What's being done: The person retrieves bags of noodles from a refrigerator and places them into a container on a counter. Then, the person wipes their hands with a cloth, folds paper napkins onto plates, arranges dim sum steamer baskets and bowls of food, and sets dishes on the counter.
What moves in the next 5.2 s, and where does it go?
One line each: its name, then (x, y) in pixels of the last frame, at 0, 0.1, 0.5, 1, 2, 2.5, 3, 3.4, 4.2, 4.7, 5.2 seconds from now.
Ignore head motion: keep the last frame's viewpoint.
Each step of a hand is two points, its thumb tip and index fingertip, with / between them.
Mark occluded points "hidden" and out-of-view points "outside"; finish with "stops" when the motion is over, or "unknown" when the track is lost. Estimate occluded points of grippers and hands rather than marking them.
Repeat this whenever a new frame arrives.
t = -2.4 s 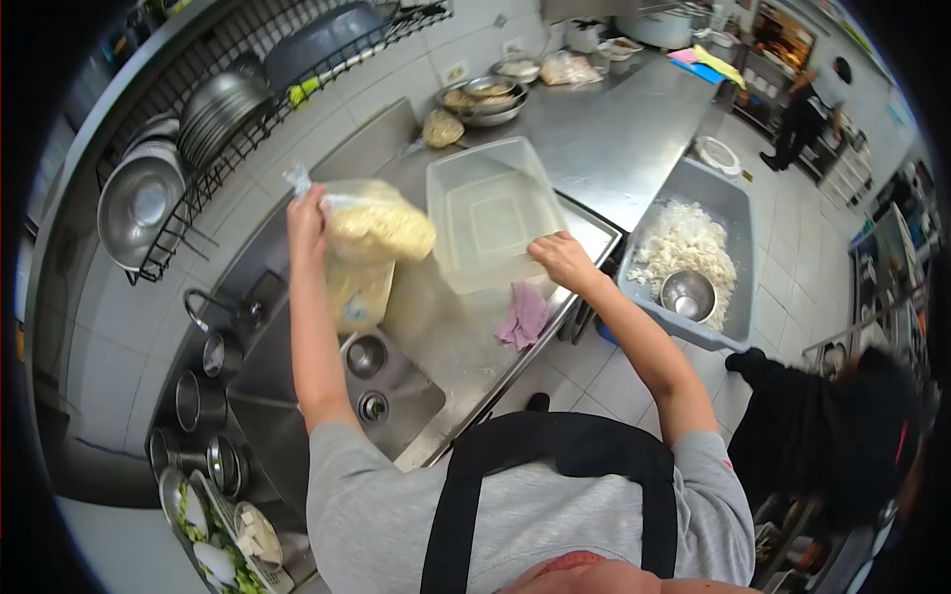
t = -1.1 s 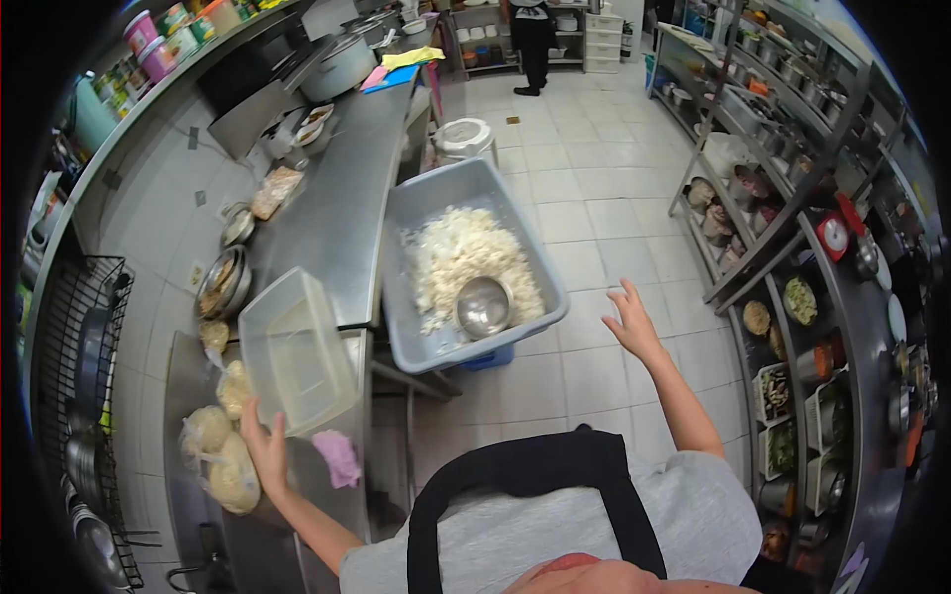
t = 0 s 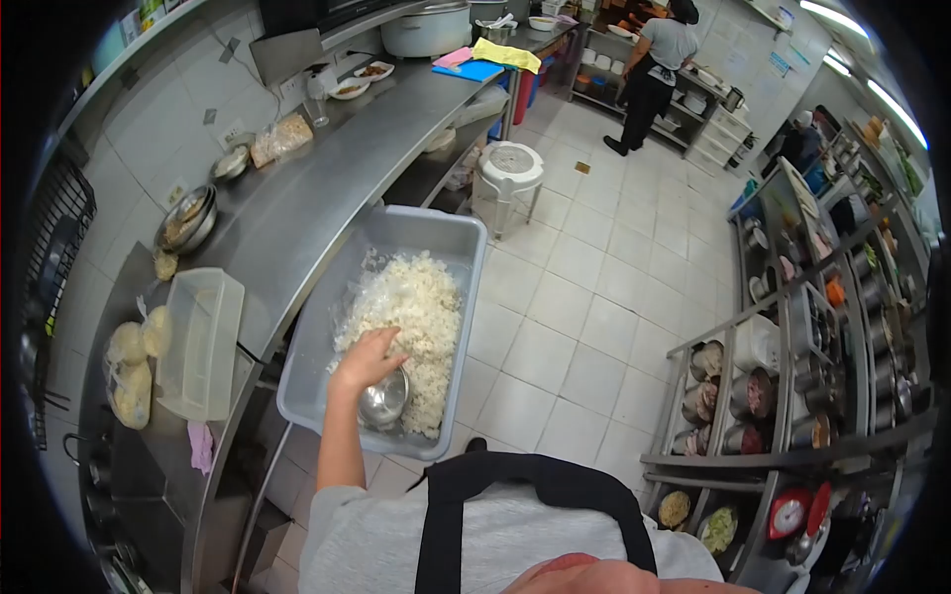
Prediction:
left hand: (410, 360)/(398, 332) (429, 348)/(417, 321) (569, 274)/(559, 260) (513, 299)/(495, 300) (595, 150)/(580, 154) (629, 108)/(612, 111) (642, 96)/(632, 102) (660, 77)/(654, 79) (614, 51)/(608, 53) (597, 41)/(591, 42) (593, 39)/(586, 38)
right hand: (606, 497)/(614, 503) (614, 490)/(621, 497) (656, 346)/(660, 346) (662, 264)/(668, 268) (693, 204)/(697, 217) (701, 160)/(699, 170) (710, 146)/(708, 158) (652, 71)/(649, 72) (604, 39)/(601, 40) (541, 21)/(535, 18) (566, 31)/(561, 30)

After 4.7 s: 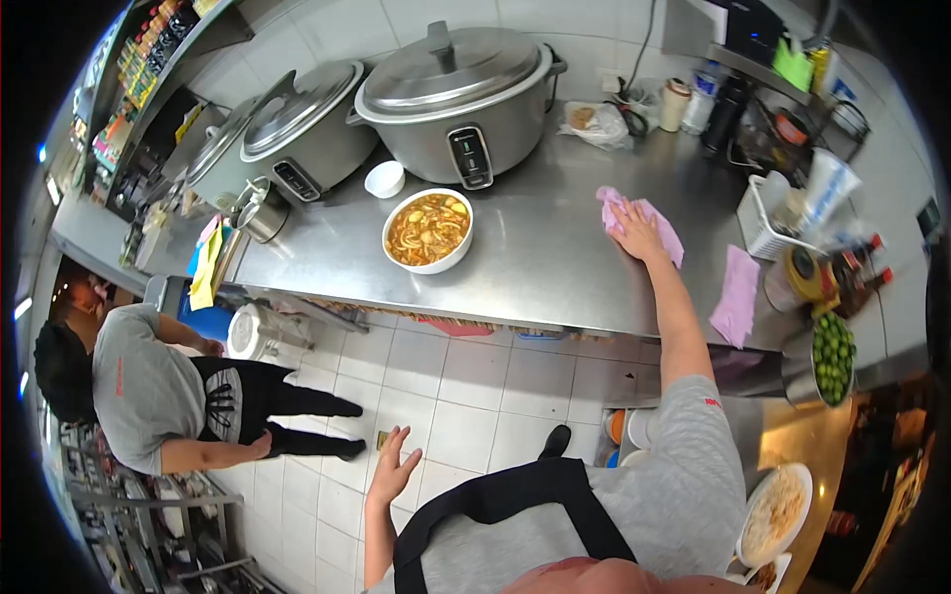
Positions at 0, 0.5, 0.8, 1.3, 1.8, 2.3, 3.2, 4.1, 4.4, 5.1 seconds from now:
crumpled pink cloth: (640, 227) (494, 313) (451, 368) (506, 445) (688, 437) (683, 548) outside (612, 536) (620, 388) (357, 376)
left hand: (421, 453)/(408, 428) (407, 433)/(396, 405) (370, 378)/(364, 355) (507, 413)/(524, 398) (633, 454)/(655, 436) (667, 478)/(675, 469) (621, 434)/(629, 423) (603, 511)/(620, 486) (456, 408)/(454, 384) (374, 349)/(379, 342)
right hand: (609, 231)/(612, 206) (460, 330)/(452, 311) (437, 363)/(443, 368) (509, 445)/(535, 424) (722, 437)/(736, 428) (664, 570)/(682, 568) outside (615, 549)/(621, 544) (638, 409)/(635, 391) (351, 376)/(341, 374)

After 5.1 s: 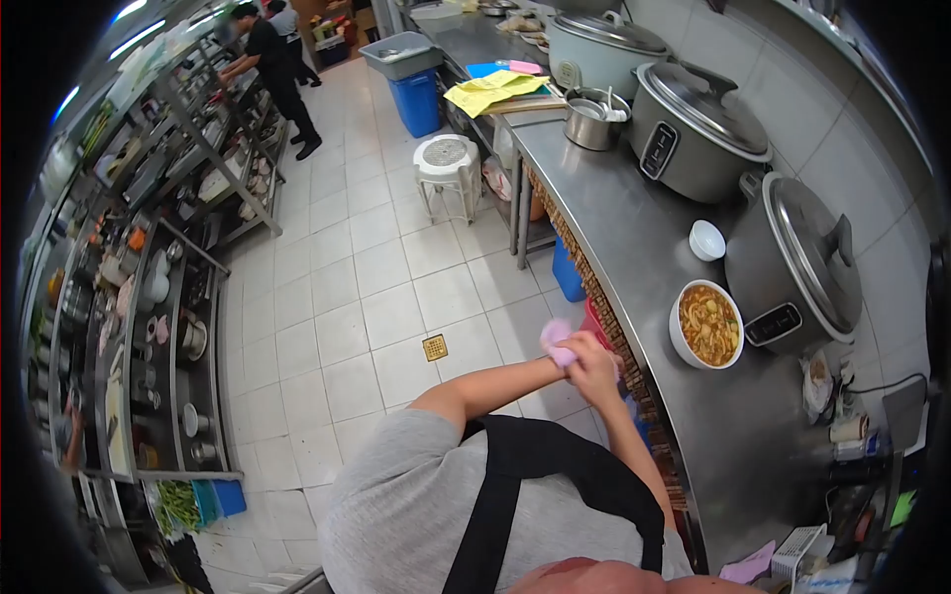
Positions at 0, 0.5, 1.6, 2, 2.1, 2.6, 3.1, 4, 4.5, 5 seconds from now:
crumpled pink cloth: (560, 342) (663, 440) (745, 425) (739, 427) (739, 430) (742, 440) (744, 432) (735, 499) (753, 525) (721, 517)
white bowl of brown noodle soup: (707, 325) (707, 325) (708, 327) (717, 347) (723, 361) (736, 397) stops
left hand: (589, 339)/(597, 340) (668, 434)/(672, 434) (697, 276)/(694, 283) (702, 304)/(702, 308) (706, 318)/(703, 323) (730, 361)/(734, 349) (726, 360)/(733, 351) (699, 343)/(695, 350) (698, 362)/(698, 367) (681, 364)/(683, 366)
right hand: (584, 355)/(576, 342) (688, 424)/(691, 417) (736, 449)/(745, 451) (746, 438)/(746, 440) (755, 443)/(752, 443) (753, 440)/(756, 433) (729, 439)/(737, 435) (757, 518)/(754, 518) (778, 552)/(785, 544) (712, 559)/(723, 550)

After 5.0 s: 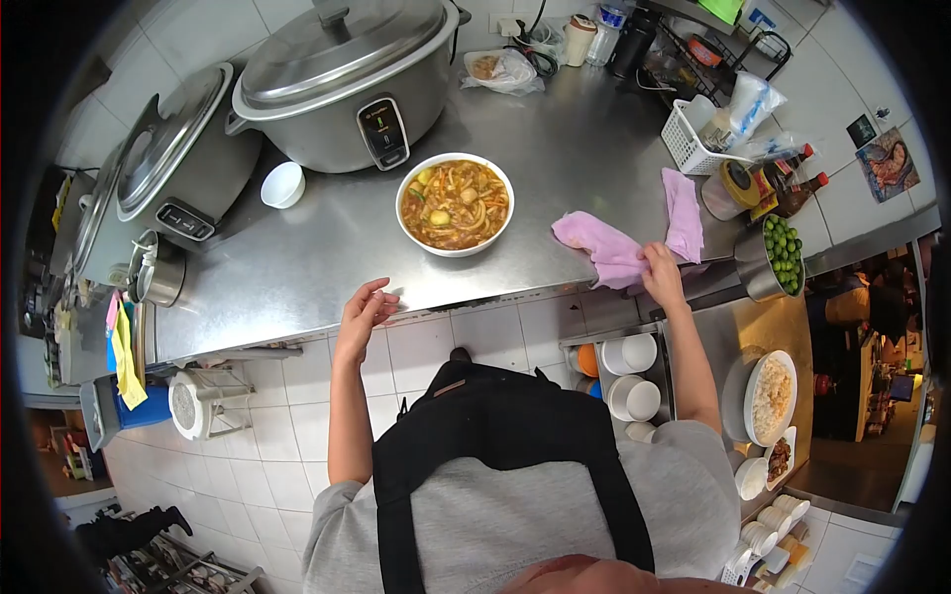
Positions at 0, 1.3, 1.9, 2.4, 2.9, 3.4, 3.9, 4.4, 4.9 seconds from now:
crumpled pink cloth: (602, 247) (509, 169) (515, 183) (530, 202) (529, 198) (552, 219) (528, 176) (500, 279) (483, 276)
white bowl of brown noodle soup: (455, 205) (452, 203) (454, 204) (455, 203) (463, 188) (469, 179) stops
left hand: (381, 291)/(390, 281) (410, 239)/(397, 228) (412, 234)/(402, 219) (413, 234)/(404, 218) (446, 230)/(424, 221) (438, 235)/(418, 236) (441, 219)/(418, 202) (410, 241)/(391, 223) (357, 384)/(349, 364)
right hand: (651, 268)/(646, 254) (488, 148)/(474, 146) (500, 167)/(492, 167) (514, 169)/(513, 168) (526, 186)/(529, 189) (553, 202)/(556, 187) (526, 162)/(524, 150) (511, 246)/(510, 232) (472, 264)/(468, 255)

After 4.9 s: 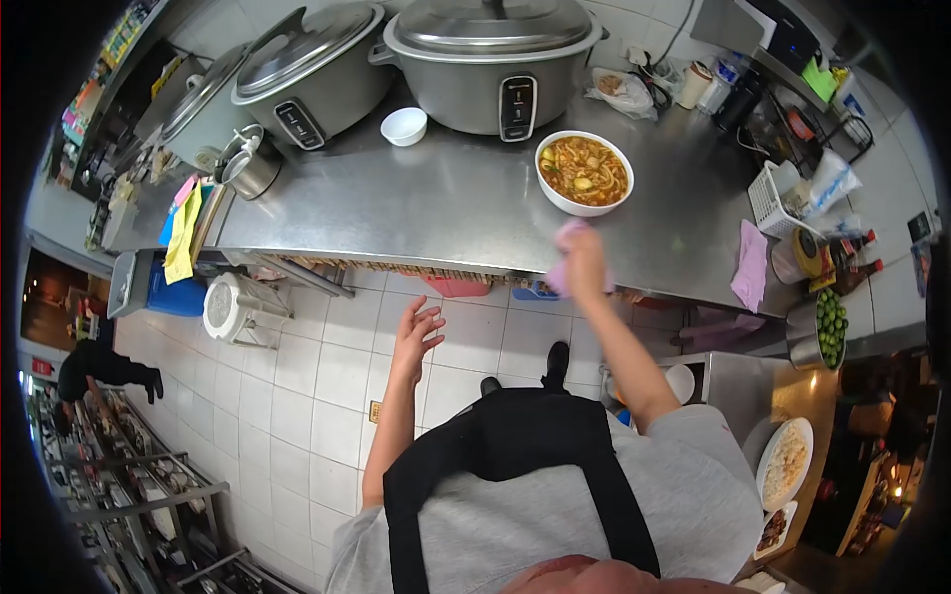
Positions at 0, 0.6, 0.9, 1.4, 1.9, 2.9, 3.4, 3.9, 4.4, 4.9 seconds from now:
crumpled pink cloth: (572, 258) (717, 319) (713, 289) (675, 275) (592, 436) outside outside outside outside outside
left hand: (430, 313)/(426, 295) (461, 300)/(458, 282) (551, 264)/(554, 250) (675, 309)/(680, 301) (647, 501)/(646, 499) outside outside outside outside outside
right hand: (566, 244)/(564, 236) (720, 300)/(726, 301) (734, 258)/(739, 255) (770, 302)/(763, 306) (642, 508)/(663, 501) outside outside outside outside outside

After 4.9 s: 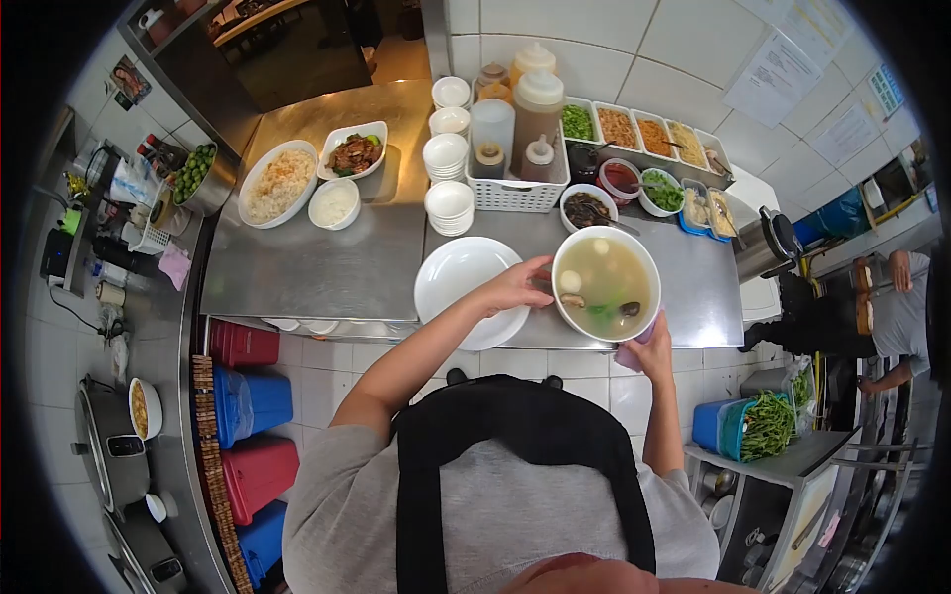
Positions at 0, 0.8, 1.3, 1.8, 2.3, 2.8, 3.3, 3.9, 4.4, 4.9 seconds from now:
crumpled pink cloth: (635, 349) (379, 317) (283, 283) stops
white paper napkin: hidden hidden outside outside outside (451, 28) (528, 200) (537, 296) (511, 242) (462, 250)
white paper napkin: hidden hidden hidden hidden hidden (390, 12) outside outside hidden hidden
left hand: (550, 300)/(559, 259) (358, 329)/(349, 288) (250, 280)/(231, 249) (218, 254)/(209, 231) (256, 8)/outside outside unknown
right hand: (621, 337)/(646, 306) (364, 309)/(359, 281) outside unknown

